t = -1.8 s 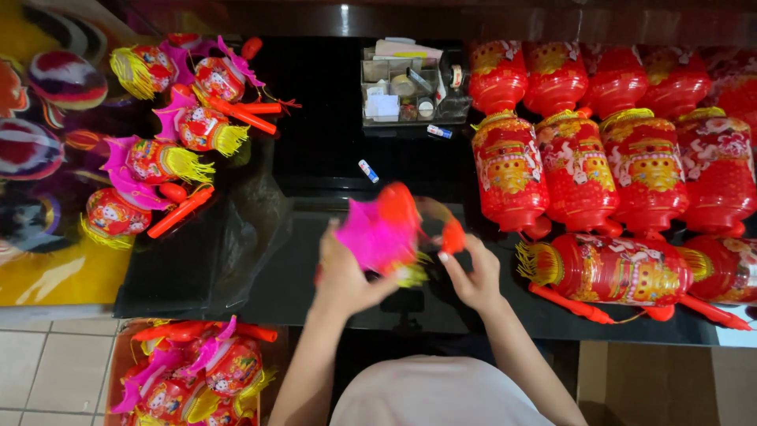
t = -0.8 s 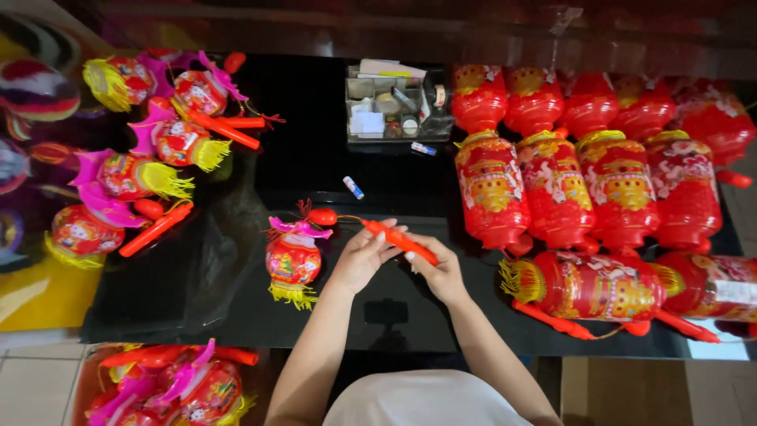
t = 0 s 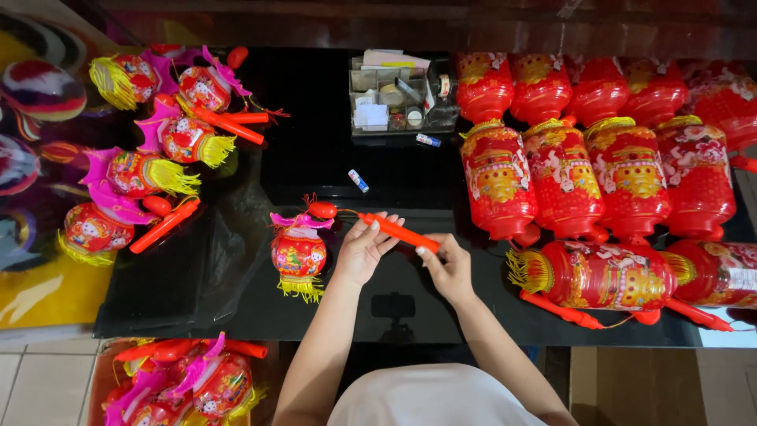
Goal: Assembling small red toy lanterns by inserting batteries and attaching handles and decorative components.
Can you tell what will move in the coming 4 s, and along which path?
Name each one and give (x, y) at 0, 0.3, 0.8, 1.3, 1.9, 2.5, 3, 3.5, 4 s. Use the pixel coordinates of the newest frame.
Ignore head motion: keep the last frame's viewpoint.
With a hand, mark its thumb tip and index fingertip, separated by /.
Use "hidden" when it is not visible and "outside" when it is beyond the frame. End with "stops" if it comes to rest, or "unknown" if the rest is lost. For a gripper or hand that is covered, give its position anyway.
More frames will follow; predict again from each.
red tube lantern handle: (405, 234) (400, 234) (402, 234) (404, 236) (401, 222) (346, 221) (358, 224) (367, 233) (386, 232)
blue and white battery: (357, 180) (357, 180) (357, 180) (357, 180) (357, 180) (357, 180) (385, 206) (393, 203) (401, 200)
left hand: (377, 223)/(384, 211) (381, 223)/(388, 211) (383, 223)/(388, 211) (385, 225)/(390, 213) (378, 216)/(384, 215) (322, 208)/(345, 212) (345, 205)/(365, 226) (359, 215)/(369, 221) (381, 217)/(385, 226)
right hand: (420, 248)/(424, 238) (422, 244)/(413, 246) (422, 241)/(413, 234) (419, 244)/(411, 232) (417, 239)/(417, 223) (366, 192)/(381, 159) (389, 215)/(395, 207) (383, 217)/(379, 207) (413, 199)/(412, 188)

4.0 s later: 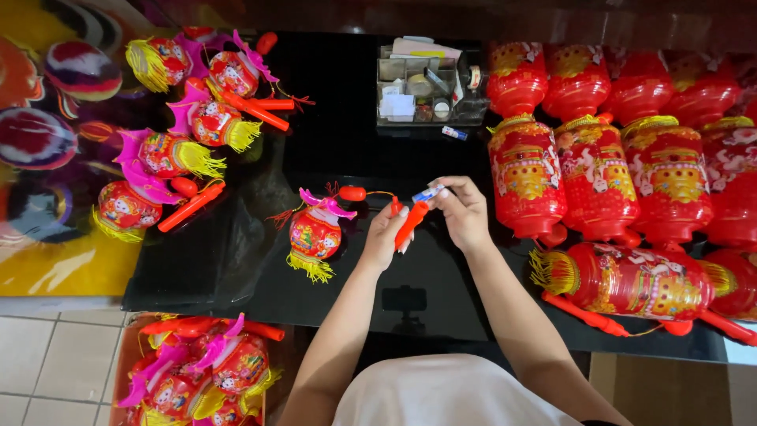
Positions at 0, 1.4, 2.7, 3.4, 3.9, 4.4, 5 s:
red tube lantern handle: (410, 225) (401, 215) (403, 223) (436, 206) (424, 203) (426, 206) (427, 215)
blue and white battery: (454, 133) hidden (408, 204) (434, 177) hidden hidden hidden
left hand: (407, 209)/(410, 218) (392, 198)/(398, 213) (398, 202)/(403, 212) (375, 187)/(385, 170) (407, 180)/(407, 168) (415, 190)/(407, 180) (411, 196)/(410, 182)
right hand: (441, 192)/(440, 181) (432, 157)/(447, 122) (411, 201)/(403, 200) (441, 197)/(433, 190) (417, 204)/(417, 192) (424, 205)/(423, 194) (431, 208)/(416, 205)

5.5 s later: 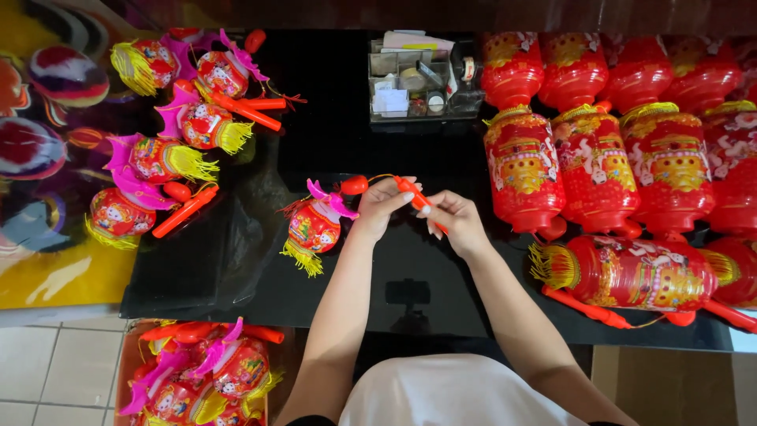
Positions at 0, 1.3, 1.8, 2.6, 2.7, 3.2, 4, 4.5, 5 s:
small red lantern with pink top and yellow tassel: (315, 225) (315, 225) (315, 225) (315, 225) (315, 225) (368, 206) (418, 228) (408, 224) (407, 245)
red tube lantern handle: (427, 209) (425, 214) (422, 213) (421, 213) (425, 209) (450, 193) (457, 185) (446, 197) (458, 240)
left hand: (414, 197)/(411, 179) (409, 199)/(415, 180) (410, 197)/(416, 174) (410, 198)/(424, 178) (412, 194)/(425, 175) (378, 208)/(374, 204) (410, 234)/(405, 207) (395, 220)/(408, 210) (394, 241)/(404, 229)
right hand: (423, 208)/(422, 206) (431, 204)/(413, 204) (427, 202)/(414, 223) (434, 198)/(426, 235) (436, 194)/(427, 229) (468, 183)/(450, 219) (474, 177)/(452, 210) (455, 182)/(435, 200) (464, 232)/(442, 240)

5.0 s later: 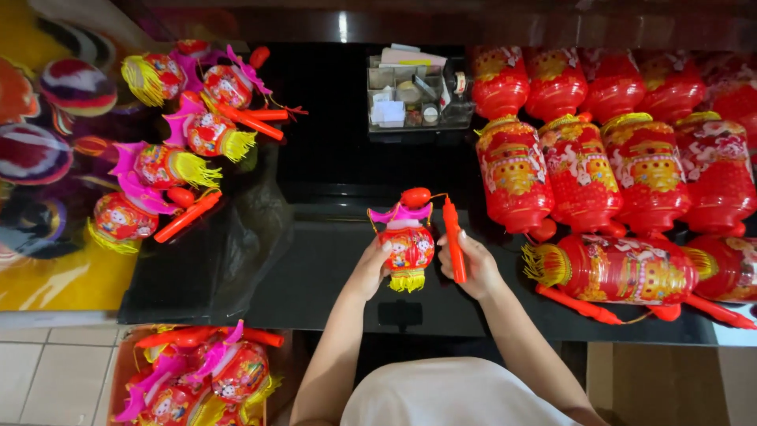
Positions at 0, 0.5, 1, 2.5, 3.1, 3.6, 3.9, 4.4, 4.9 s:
small red lantern with pink top and yellow tassel: (406, 246) (411, 258) (419, 273) (363, 196) stops
red tube lantern handle: (454, 241) (455, 257) (456, 274) (454, 245) (455, 248) (453, 246) (454, 247) (450, 248) (441, 238)
left hand: (393, 243)/(402, 232) (423, 294)/(400, 244) (412, 288)/(393, 257) (444, 235)/(456, 222) (450, 240)/(458, 226) (448, 236)/(458, 225) (447, 232)/(457, 222) (449, 232)/(457, 226) (437, 229)/(439, 217)
right hand: (460, 233)/(439, 242) (445, 268)/(453, 264) (451, 297)/(452, 275) (459, 243)/(442, 251) (458, 240)/(442, 253) (459, 240)/(443, 258) (456, 241)/(442, 255) (455, 244)/(439, 257) (442, 253)/(441, 238)

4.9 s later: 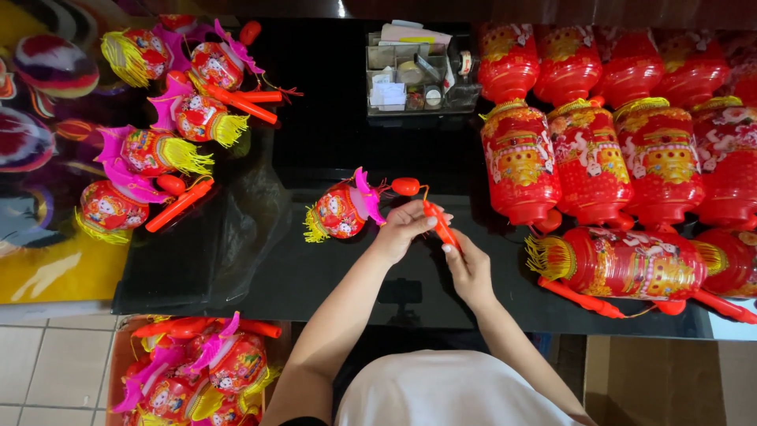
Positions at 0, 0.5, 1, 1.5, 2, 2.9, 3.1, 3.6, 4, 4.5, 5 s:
red tube lantern handle: (444, 230) (451, 224) (451, 222) (448, 225) (442, 226) (407, 220) (411, 188) (409, 215) (426, 198) (455, 192) (429, 222)
blue and white battery: hidden hidden hidden hidden hidden hidden (398, 228) (410, 216) (420, 206) (432, 193) (432, 193)
left hand: (440, 220)/(442, 207) (428, 207)/(433, 195) (429, 204)/(433, 198) (429, 203)/(428, 203) (427, 201)/(426, 201) (397, 190)/(409, 197) (399, 187)/(414, 194) (398, 189)/(408, 188) (398, 190)/(407, 183) (381, 189)/(402, 198) (401, 196)/(408, 187)
right hand: (445, 245)/(444, 229) (461, 241)/(466, 231) (465, 237)/(469, 224) (462, 237)/(462, 229) (452, 241)/(456, 225) (393, 231)/(411, 230) (409, 178)/(420, 181) (392, 224)/(406, 185) (422, 204)/(429, 169) (442, 184)/(445, 167) (432, 231)/(434, 225)

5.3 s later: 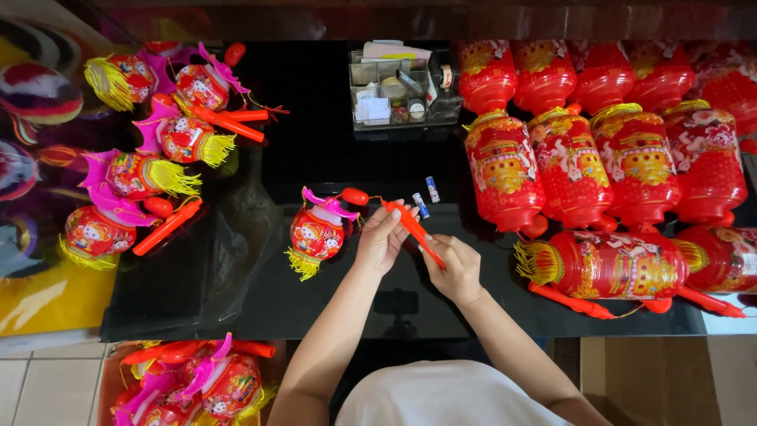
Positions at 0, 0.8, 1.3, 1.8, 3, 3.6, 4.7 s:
small red lantern with pink top and yellow tassel: (317, 232) (317, 232) (317, 232) (317, 232) (317, 232) (317, 232) (317, 398)
red tube lantern handle: (420, 235) (423, 233) (424, 231) (424, 230) (417, 223) (430, 233) (259, 321)
left hand: (398, 211)/(400, 199) (405, 213)/(406, 200) (405, 214)/(404, 201) (402, 211)/(401, 198) (406, 214)/(405, 201) (423, 227)/(419, 205) outside/(251, 381)
right hand: (424, 244)/(426, 242) (429, 245)/(432, 247) (425, 246)/(432, 232) (423, 242)/(434, 227) (438, 235)/(432, 246) (445, 236)/(431, 252) (281, 330)/(269, 327)

